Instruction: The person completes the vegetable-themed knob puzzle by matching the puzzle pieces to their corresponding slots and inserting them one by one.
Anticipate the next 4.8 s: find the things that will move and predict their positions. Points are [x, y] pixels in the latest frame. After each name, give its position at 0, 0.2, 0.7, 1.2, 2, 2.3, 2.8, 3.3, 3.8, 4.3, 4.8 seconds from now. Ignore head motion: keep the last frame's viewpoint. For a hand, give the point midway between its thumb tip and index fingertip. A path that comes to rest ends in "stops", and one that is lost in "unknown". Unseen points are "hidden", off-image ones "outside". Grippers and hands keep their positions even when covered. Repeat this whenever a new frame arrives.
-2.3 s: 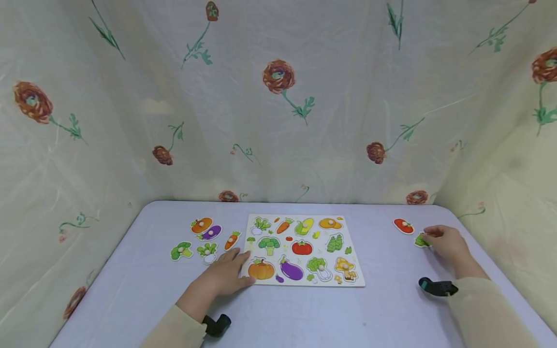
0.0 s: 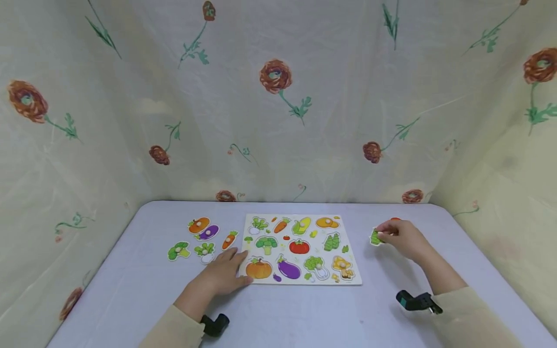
green pepper puzzle piece: [377, 237] [368, 235] [339, 239] [332, 241] stops
right hand: [380, 230] [370, 228] [345, 232] [338, 236] [337, 236] [337, 236] [341, 236] [355, 225] [379, 212] [393, 210] [401, 216]

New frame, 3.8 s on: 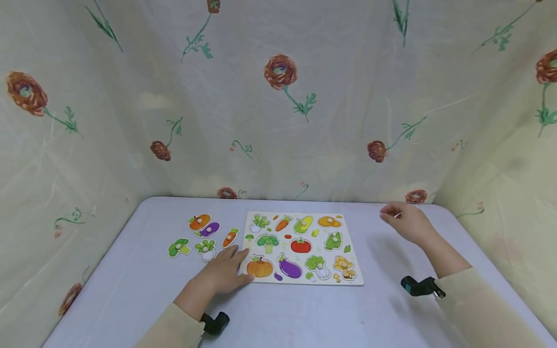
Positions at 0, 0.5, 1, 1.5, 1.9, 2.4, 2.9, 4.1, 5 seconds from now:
red tomato puzzle piece: [402, 225] [402, 225] [402, 225] [400, 225] [398, 226] [391, 223] [379, 224] [330, 228] [300, 244]
right hand: [383, 212] [397, 211] [404, 216] [403, 220] [402, 221] [392, 218] [380, 218] [336, 223] [308, 235]

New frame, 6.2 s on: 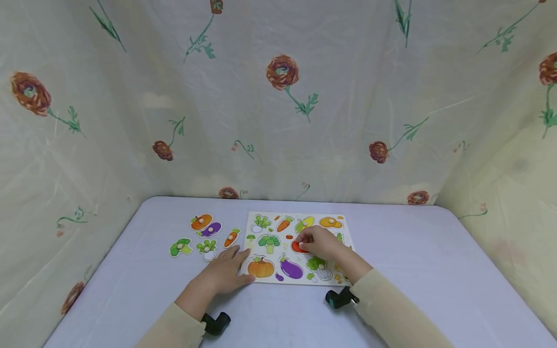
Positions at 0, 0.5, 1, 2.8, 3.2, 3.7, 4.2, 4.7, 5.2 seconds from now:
right hand: [307, 240] [317, 236] [337, 238] unknown

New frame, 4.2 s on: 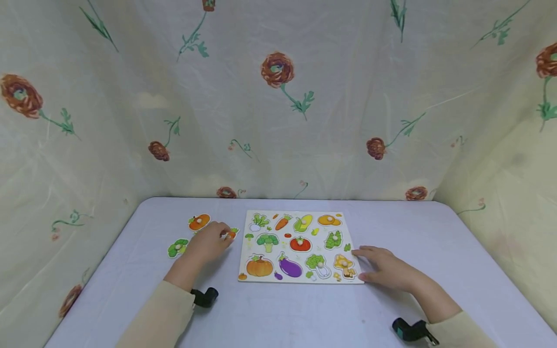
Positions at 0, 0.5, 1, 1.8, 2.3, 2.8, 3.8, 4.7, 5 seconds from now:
orange carrot puzzle piece: [230, 236] [230, 236] [230, 236] [232, 235] [248, 229] [270, 222] [282, 221] stops
left hand: [246, 233] [245, 233] [246, 234] [247, 232] [262, 225] [282, 221] [294, 220] [292, 217] [281, 219]

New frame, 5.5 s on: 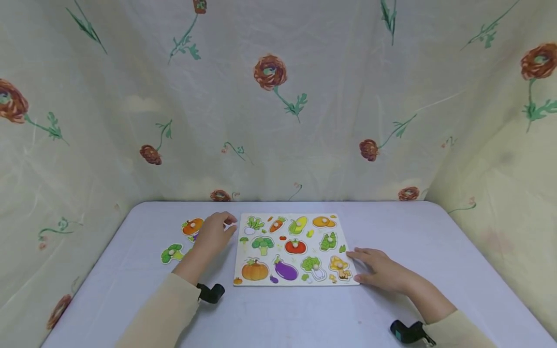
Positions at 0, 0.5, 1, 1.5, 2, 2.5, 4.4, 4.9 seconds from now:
purple eggplant puzzle piece: [204, 233] [204, 233] [204, 233] [206, 233] [207, 232] [210, 229] [277, 266] [286, 271]
left hand: [251, 221] [228, 225] [221, 229] [221, 229] [221, 229] [224, 226] [287, 259] [294, 263]

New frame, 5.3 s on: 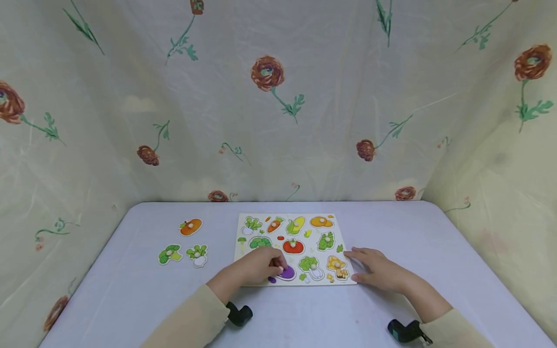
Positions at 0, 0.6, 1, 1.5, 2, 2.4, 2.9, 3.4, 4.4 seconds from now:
left hand: [294, 264] [293, 264] [293, 262] [294, 264] [294, 263] [283, 253] [254, 241] [224, 240] [217, 250]

